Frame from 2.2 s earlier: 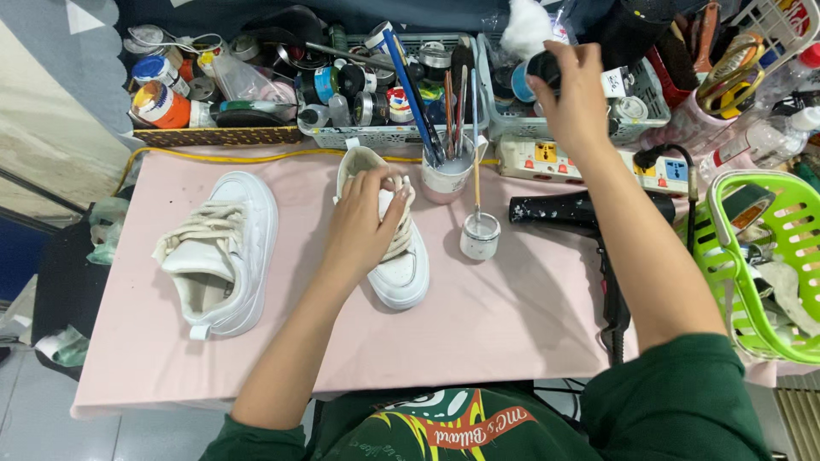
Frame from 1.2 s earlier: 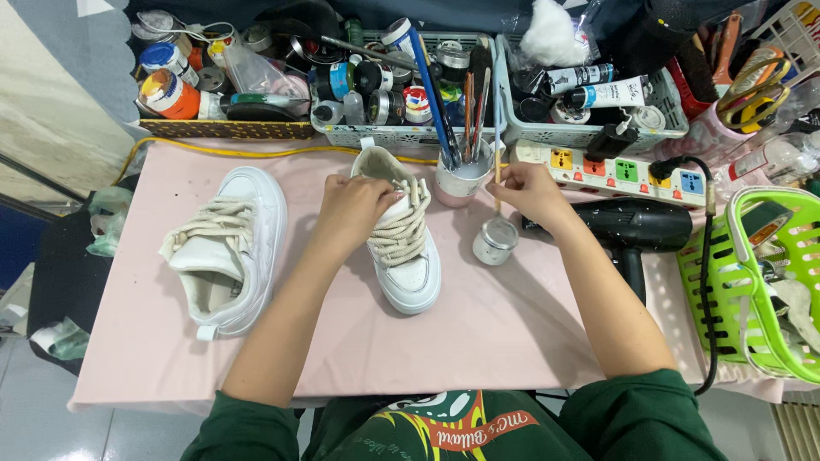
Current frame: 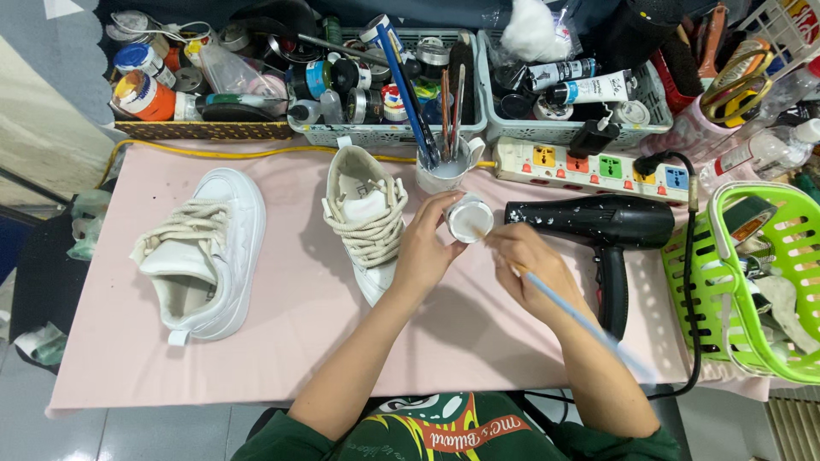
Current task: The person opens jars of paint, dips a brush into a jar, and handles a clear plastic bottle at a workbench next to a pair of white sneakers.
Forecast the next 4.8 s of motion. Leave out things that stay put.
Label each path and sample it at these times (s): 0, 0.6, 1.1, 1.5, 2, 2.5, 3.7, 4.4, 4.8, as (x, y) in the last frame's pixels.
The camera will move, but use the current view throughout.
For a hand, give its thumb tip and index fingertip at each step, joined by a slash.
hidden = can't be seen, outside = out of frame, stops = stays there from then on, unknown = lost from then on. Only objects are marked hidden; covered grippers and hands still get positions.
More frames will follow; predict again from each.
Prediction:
paintbrush with light blue handle: (564, 305) (562, 296) (561, 299) (570, 291) (560, 292) (565, 284) (519, 141) (487, 126) (473, 120)
left hand: (468, 243)/(458, 195) (464, 242)/(452, 198) (463, 242)/(452, 197) (465, 242)/(452, 199) (465, 244)/(456, 201) (465, 246)/(456, 205) (477, 236)/(460, 203) (483, 234)/(462, 209) (473, 231)/(456, 202)
right hand: (498, 259)/(505, 245) (499, 248)/(506, 237) (499, 250)/(504, 240) (502, 250)/(506, 240) (501, 250)/(506, 238) (504, 246)/(509, 240) (489, 193)/(497, 194) (478, 184)/(485, 180) (475, 184)/(478, 176)

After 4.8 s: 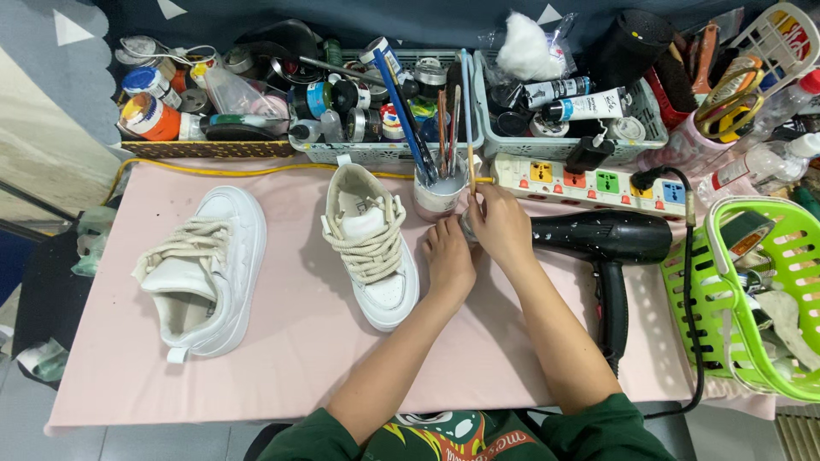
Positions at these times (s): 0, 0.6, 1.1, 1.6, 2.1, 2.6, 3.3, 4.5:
paintbrush with light blue handle: (469, 138) (464, 130) (488, 132) (467, 131) (464, 131) (464, 131) (465, 133) (536, 162)
left hand: (472, 246)/(454, 217) (472, 247)/(452, 214) (455, 243)/(452, 225) (473, 241)/(450, 227) (481, 249)/(452, 232) (407, 232)/(388, 203) (381, 220)/(361, 221) (371, 215)/(360, 219)
right hand: (472, 200)/(475, 191) (470, 205)/(474, 192) (477, 203)/(484, 199) (472, 204)/(473, 195) (479, 208)/(485, 194) (495, 208)/(501, 189) (470, 183)/(473, 172) (491, 204)/(496, 195)

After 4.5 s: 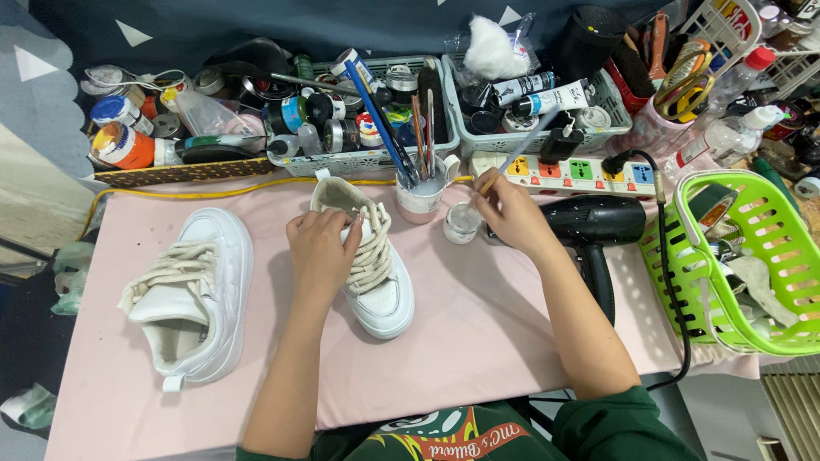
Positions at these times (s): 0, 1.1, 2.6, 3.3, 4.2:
paintbrush with light blue handle: (515, 154) (442, 139) (440, 125) stops
plastic bag of cotton wool: (496, 51) (496, 51) (519, 180) (492, 276) (473, 284)
left hand: (362, 221)/(351, 226) (446, 205)/(440, 184) (503, 190)/(485, 158) (475, 255)/(480, 235) (485, 283)/(462, 257)
right hand: (476, 198)/(480, 189) (463, 194)/(463, 181) (501, 239)/(507, 217) (511, 224)/(511, 229) (491, 235)/(490, 234)

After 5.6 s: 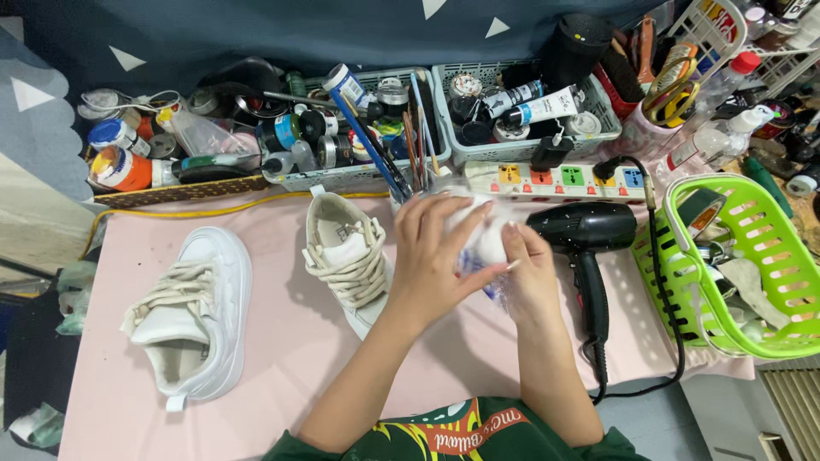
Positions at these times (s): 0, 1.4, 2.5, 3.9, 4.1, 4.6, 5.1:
plastic bag of cotton wool: (480, 243) (489, 50) stops
clear plastic bottle: (715, 95) (750, 74) (804, 24) (452, 275) (454, 270) (438, 297) (436, 312)
red bottle cap: (744, 61) (786, 35) outside hidden (517, 190) (504, 209) (490, 232)
left hand: (498, 264)/(489, 217) (672, 126)/(663, 129) (672, 129)/(680, 118) (450, 323)/(432, 273) (423, 331)/(434, 279) (442, 334)/(450, 298) (418, 330)/(456, 299)
right hand: (514, 227)/(496, 232) (731, 63)/(819, 38) (782, 2)/outside (511, 164)/(525, 185) (527, 155)/(533, 181) (494, 179)/(512, 199) (499, 190)/(517, 211)

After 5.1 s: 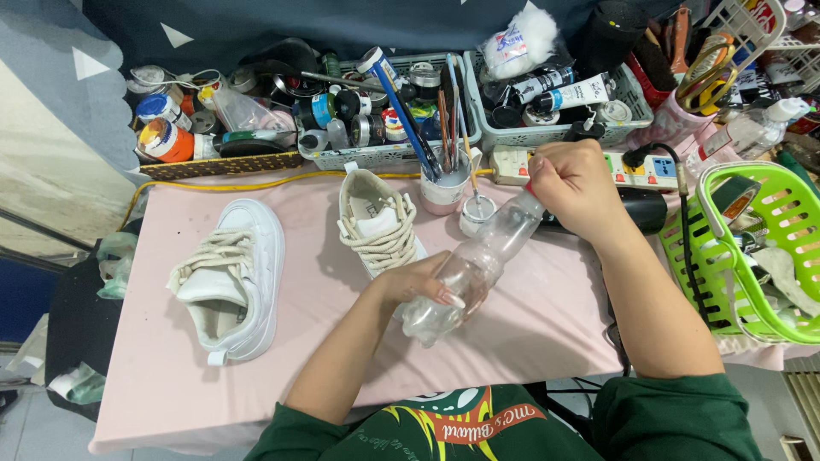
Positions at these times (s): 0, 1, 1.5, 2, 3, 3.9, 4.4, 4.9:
clear plastic bottle: (473, 269) (462, 288) (486, 236) (474, 300) (480, 293) (469, 297) (464, 295) (451, 297)
red bottle cap: (533, 187) (538, 219) (547, 226) (558, 235) (546, 219) (531, 213) (528, 217) (532, 230)
left hand: (444, 301)/(480, 277) (431, 320)/(472, 308) (461, 289)/(440, 252) (433, 319)/(485, 335) (455, 344)/(486, 317) (434, 334)/(475, 346) (432, 331)/(470, 333) (414, 328)/(460, 331)
right hand: (534, 162)/(549, 185) (542, 192)/(544, 220) (537, 168)/(553, 185) (561, 210)/(562, 224) (560, 240)/(538, 210) (557, 236)/(528, 191) (543, 235)/(517, 212) (554, 241)/(537, 226)

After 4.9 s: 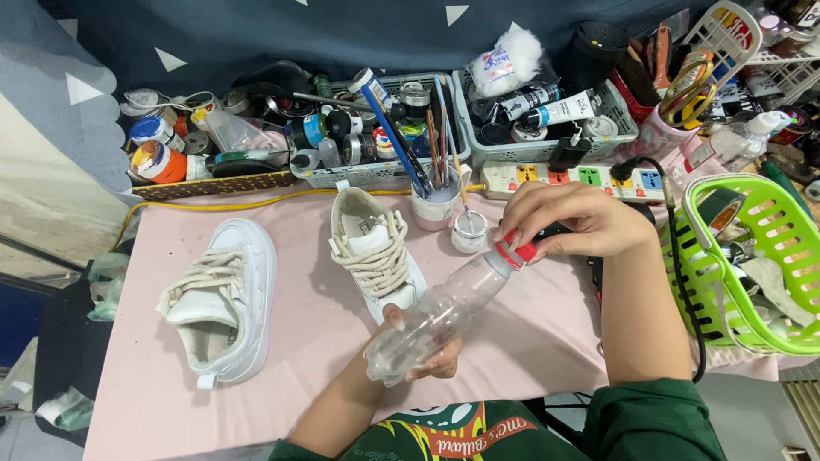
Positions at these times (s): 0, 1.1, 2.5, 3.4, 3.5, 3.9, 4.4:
small wad of cotton: hidden hidden (400, 243) (421, 252) stops
clear plastic bottle: (443, 315) (435, 278) (496, 284) (502, 291) stops
red bottle cap: (518, 248) (526, 232) hidden hidden hidden (434, 239) (434, 239)
left hand: (407, 347)/(453, 349) (423, 324)/(453, 306) (392, 244)/(397, 216) (415, 251)/(433, 231) (415, 252)/(432, 232) (411, 252)/(430, 235) (409, 251)/(429, 234)
right hand: (541, 258)/(523, 244) (527, 251)/(537, 205) (501, 332)/(518, 276) (536, 336)/(518, 270) (539, 337)/(518, 270) (540, 335)/(517, 263) (544, 332)/(518, 263)

